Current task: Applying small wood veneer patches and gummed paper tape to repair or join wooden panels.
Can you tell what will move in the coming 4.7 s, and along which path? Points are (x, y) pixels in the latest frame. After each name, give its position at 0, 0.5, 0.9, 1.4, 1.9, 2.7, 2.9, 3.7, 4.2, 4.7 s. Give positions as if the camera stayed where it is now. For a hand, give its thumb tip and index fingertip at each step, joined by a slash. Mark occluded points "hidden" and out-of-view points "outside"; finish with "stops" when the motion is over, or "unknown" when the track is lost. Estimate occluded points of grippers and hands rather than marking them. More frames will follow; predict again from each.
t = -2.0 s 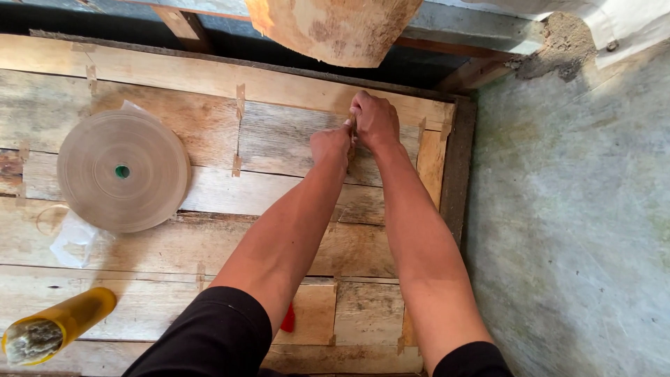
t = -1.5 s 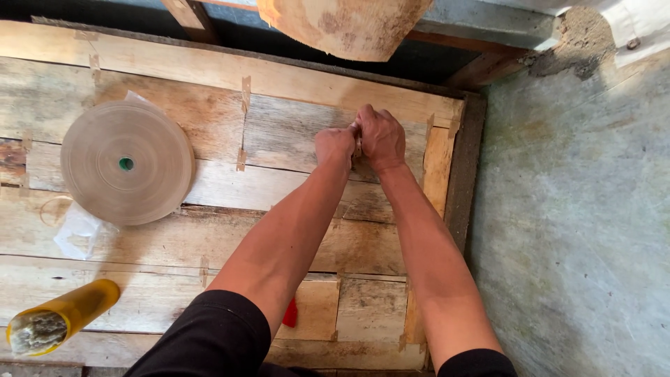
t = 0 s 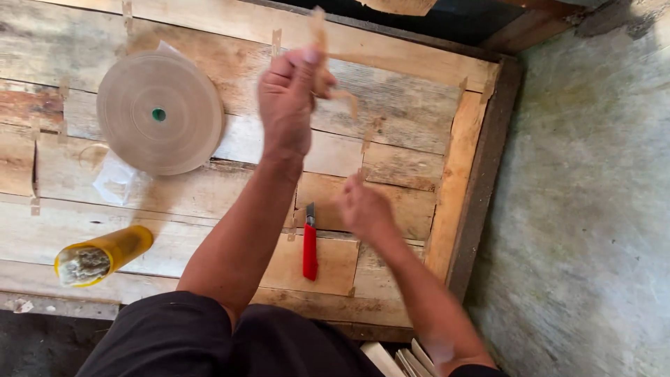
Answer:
red utility knife: (310, 243) (321, 244) (415, 90) (415, 78) (431, 104) (353, 240) (357, 236) stops
strip of brown gummed paper tape: (327, 71) (307, 33) (314, 30) (315, 27) (319, 30) (329, 33) (328, 30) (328, 28) (358, 107) (364, 106)
left hand: (310, 53)/(318, 64) (322, 73)/(299, 30) (350, 66)/(326, 16) (360, 65)/(330, 16) (361, 66)/(332, 18) (360, 69)/(349, 23) (361, 67)/(350, 21) (356, 61)/(344, 20) (357, 89)/(359, 93) (365, 83)/(367, 88)
right hand: (337, 194)/(348, 192) (317, 227)/(326, 217) (427, 101)/(415, 82) (430, 79)/(411, 69) (411, 100)/(412, 85) (350, 234)/(355, 242) (373, 170)/(375, 156) (370, 99)/(389, 59) (373, 97)/(387, 63) (379, 93)/(388, 63)

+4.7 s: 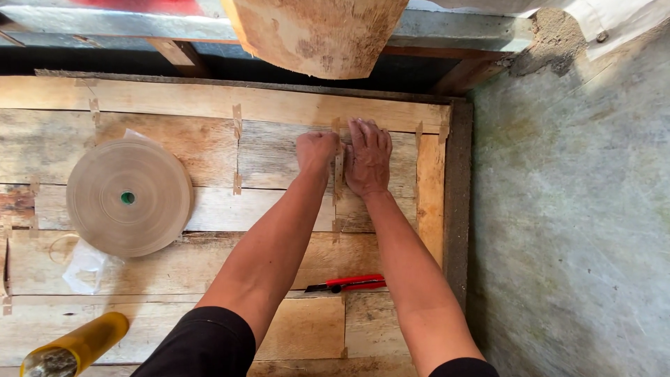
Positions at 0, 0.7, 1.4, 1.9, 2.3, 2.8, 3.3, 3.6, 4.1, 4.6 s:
strip of brown gummed paper tape: (338, 157) (341, 161) (339, 151) (341, 150) (339, 209) (206, 261) (247, 245) (311, 283) (378, 342) (378, 328)
left hand: (335, 137)/(338, 141) (343, 130)/(335, 148) (338, 135)/(337, 147) (343, 141)/(341, 151) (344, 206)/(343, 212) (207, 267)/(207, 264) (251, 257)/(249, 247) (307, 281)/(310, 279) (376, 355)/(375, 348) (358, 290)/(365, 284)
right hand: (349, 145)/(353, 118) (360, 151)/(341, 124) (336, 132)/(354, 96) (336, 133)/(356, 100) (336, 133)/(360, 94) (341, 142)/(355, 112) (354, 189)/(362, 160) (365, 238)/(359, 235) (375, 346)/(369, 327) (381, 349)/(392, 353)

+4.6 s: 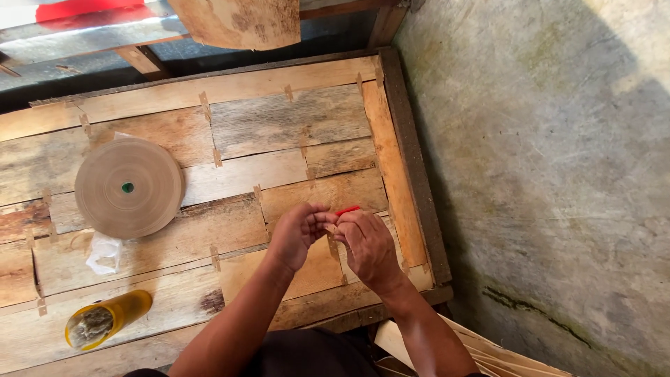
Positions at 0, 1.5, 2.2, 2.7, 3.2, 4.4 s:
red utility knife: (343, 212) (343, 212) (333, 229) (390, 152) (387, 148) (390, 136)
strip of brown gummed paper tape: (335, 226) (307, 251) (303, 209) (299, 166) stops
left hand: (316, 207)/(325, 205) (304, 259)/(305, 258) (298, 213)/(295, 217) (320, 179)/(324, 182) (325, 175)/(325, 179) (327, 173)/(323, 181)
right hand: (334, 231)/(341, 231) (335, 237)/(349, 204) (341, 222)/(337, 220) (386, 155)/(375, 144) (377, 147)/(370, 138) (382, 139)/(378, 140)

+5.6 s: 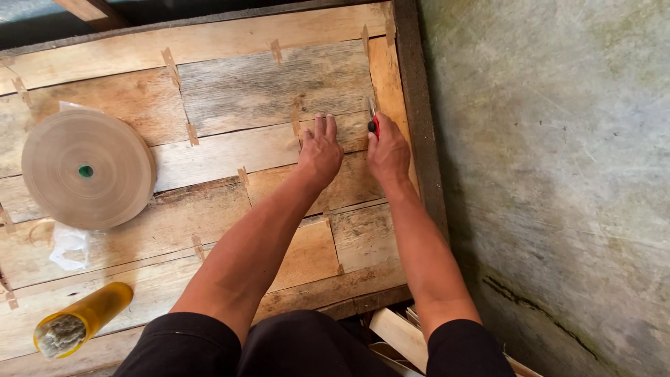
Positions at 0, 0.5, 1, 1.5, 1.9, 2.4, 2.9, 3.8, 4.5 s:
red utility knife: (375, 129) (382, 138) (372, 199) stops
strip of brown gummed paper tape: hidden hidden (293, 142) (287, 143) (309, 138) (340, 132) (340, 117) (340, 110) (341, 109)
left hand: (325, 157)/(324, 150) (328, 156)/(328, 147) (327, 150)/(329, 140) (328, 148)/(324, 139) (319, 137)/(321, 126) (329, 134)/(327, 133) (336, 111)/(319, 105) (336, 113)/(322, 100) (334, 112)/(312, 112)
right hand: (371, 132)/(378, 110) (376, 146)/(384, 130) (368, 135)/(368, 135) (315, 80)/(321, 43) (354, 119)/(347, 111) (344, 133)/(348, 132) (347, 114)/(354, 118) (348, 110)/(353, 113) (354, 102)/(371, 99)

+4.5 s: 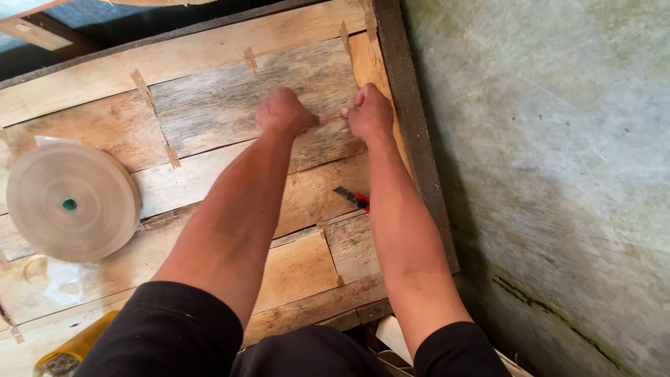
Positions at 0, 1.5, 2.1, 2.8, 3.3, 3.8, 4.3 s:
strip of brown gummed paper tape: (329, 119) (282, 199) (304, 266) (299, 309) (291, 320) outside (326, 295)
left hand: (322, 123)/(298, 126) (279, 200)/(280, 194) (308, 279)/(312, 253) (288, 328)/(287, 285) (281, 290)/(278, 269) (260, 266)/(282, 266) (324, 298)/(326, 282)
right hand: (342, 110)/(359, 106) (352, 122)/(355, 122) (311, 263)/(311, 239) (310, 308)/(313, 268) (297, 332)/(301, 329) outside (326, 308)/(330, 302)

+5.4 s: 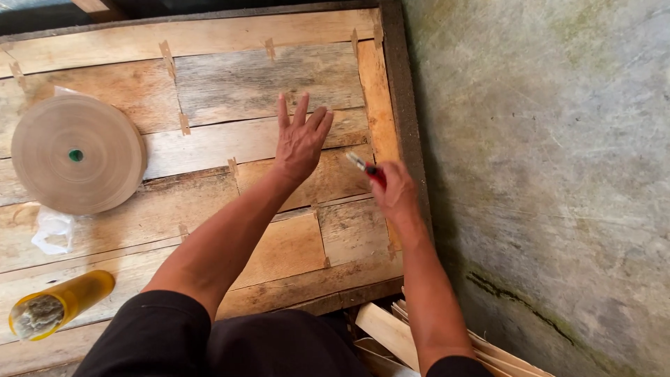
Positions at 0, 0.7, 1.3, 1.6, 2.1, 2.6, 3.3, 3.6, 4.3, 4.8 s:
red utility knife: (376, 176) (397, 121) (391, 112) (389, 98) (401, 107) (374, 88) (358, 195) stops
left hand: (312, 128)/(330, 110) (332, 135)/(337, 127) (331, 133)/(338, 122) (332, 132)/(336, 122) (330, 128)/(336, 121) (326, 132)/(338, 120) (342, 115)/(336, 107) (339, 108)/(338, 106) (350, 106)/(334, 102) (350, 102)/(337, 98)
right hand: (375, 181)/(378, 168) (385, 115)/(381, 112) (382, 108)/(380, 106) (387, 98)/(382, 98) (394, 111)/(393, 110) (358, 90)/(373, 84) (351, 208)/(356, 184) (374, 118)/(374, 109) (363, 103)/(365, 106) (362, 105)/(365, 103)

